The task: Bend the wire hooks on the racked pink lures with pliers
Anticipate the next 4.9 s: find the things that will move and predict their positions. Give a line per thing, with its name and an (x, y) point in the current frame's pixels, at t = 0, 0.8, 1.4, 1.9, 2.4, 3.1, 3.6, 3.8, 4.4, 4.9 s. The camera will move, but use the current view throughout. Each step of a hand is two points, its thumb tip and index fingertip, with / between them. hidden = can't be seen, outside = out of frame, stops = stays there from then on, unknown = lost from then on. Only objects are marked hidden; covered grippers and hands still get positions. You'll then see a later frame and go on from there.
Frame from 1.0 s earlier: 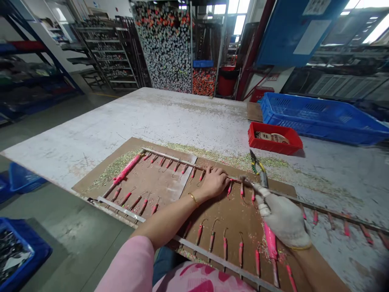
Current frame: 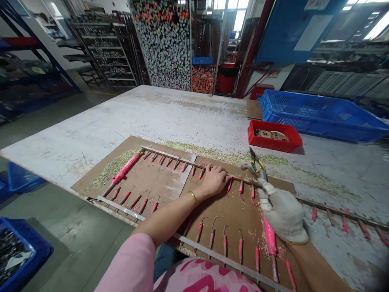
small metal hammer: (256, 177) (251, 177) (258, 175) (246, 184) (260, 173) (254, 178) (249, 186) stops
right hand: (261, 193)/(257, 179) (260, 193)/(255, 181) (261, 192)/(256, 179) (259, 193)/(250, 180) (261, 188)/(257, 176) (263, 193)/(254, 180) (263, 195)/(251, 182) (261, 195)/(250, 182) (258, 196)/(245, 183) (253, 194)/(246, 183)

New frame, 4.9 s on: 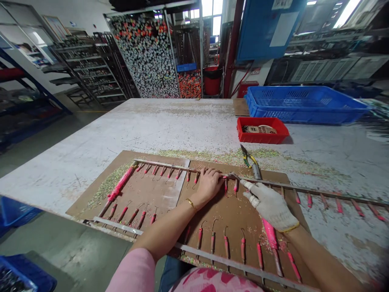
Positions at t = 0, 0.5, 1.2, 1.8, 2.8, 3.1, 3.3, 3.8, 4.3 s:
small metal hammer: (242, 182) (242, 182) (242, 176) (238, 182) (239, 181) (237, 181) (247, 171) (239, 179) (250, 173)
right hand: (249, 191)/(241, 180) (248, 190)/(245, 182) (247, 184)/(246, 179) (245, 184)/(245, 179) (247, 185)/(243, 175) (247, 186)/(240, 176) (249, 183)/(246, 172) (248, 184)/(242, 174) (253, 185)/(250, 175)

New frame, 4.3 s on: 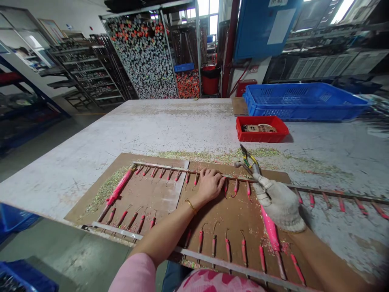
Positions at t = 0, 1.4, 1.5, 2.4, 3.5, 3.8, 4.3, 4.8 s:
small metal hammer: (250, 174) (243, 182) (249, 179) (243, 183) (247, 173) (248, 173) (243, 182) (253, 173)

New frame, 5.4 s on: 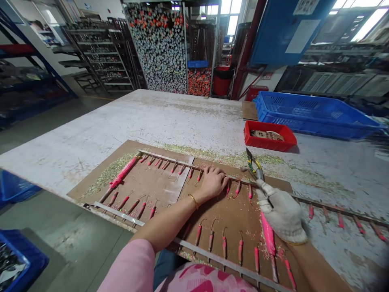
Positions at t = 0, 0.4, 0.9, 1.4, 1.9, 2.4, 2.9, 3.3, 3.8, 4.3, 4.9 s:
small metal hammer: (255, 179) (250, 180) (246, 184) (249, 179) (265, 177) (276, 174) (261, 179) (251, 185) (252, 186) (262, 181) (276, 175)
left hand: (228, 178)/(225, 181) (228, 178)/(226, 181) (223, 181)/(224, 179) (225, 178)/(223, 179) (219, 179)/(221, 183) (226, 183)/(232, 184) (236, 182)/(231, 182) stops
right hand: (257, 193)/(254, 181) (256, 192)/(252, 181) (253, 195)/(246, 184) (254, 191)/(253, 180) (267, 187)/(267, 176) (281, 180)/(275, 176) (265, 185)/(262, 177) (256, 194)/(253, 184) (256, 194)/(252, 184) unknown

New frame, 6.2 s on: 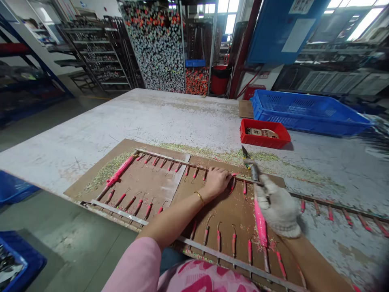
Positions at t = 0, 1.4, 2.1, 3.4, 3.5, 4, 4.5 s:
small metal hammer: (258, 174) hidden (250, 181) (260, 174) (243, 181) (261, 172) (243, 181)

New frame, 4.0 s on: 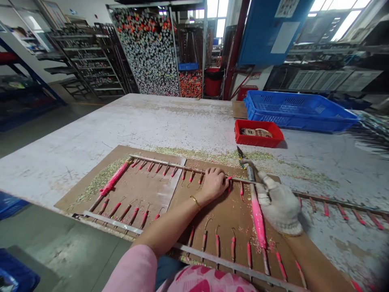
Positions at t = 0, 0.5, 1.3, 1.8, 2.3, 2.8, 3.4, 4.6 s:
small metal hammer: (257, 172) (240, 182) (250, 176) (239, 181) (249, 177) (242, 183) (251, 176) hidden
right hand: (256, 187)/(254, 174) (254, 191)/(246, 180) (256, 189)/(251, 178) (254, 190)/(246, 180) (255, 188)/(251, 177) (253, 190)/(246, 180) (257, 190)/(251, 178) unknown

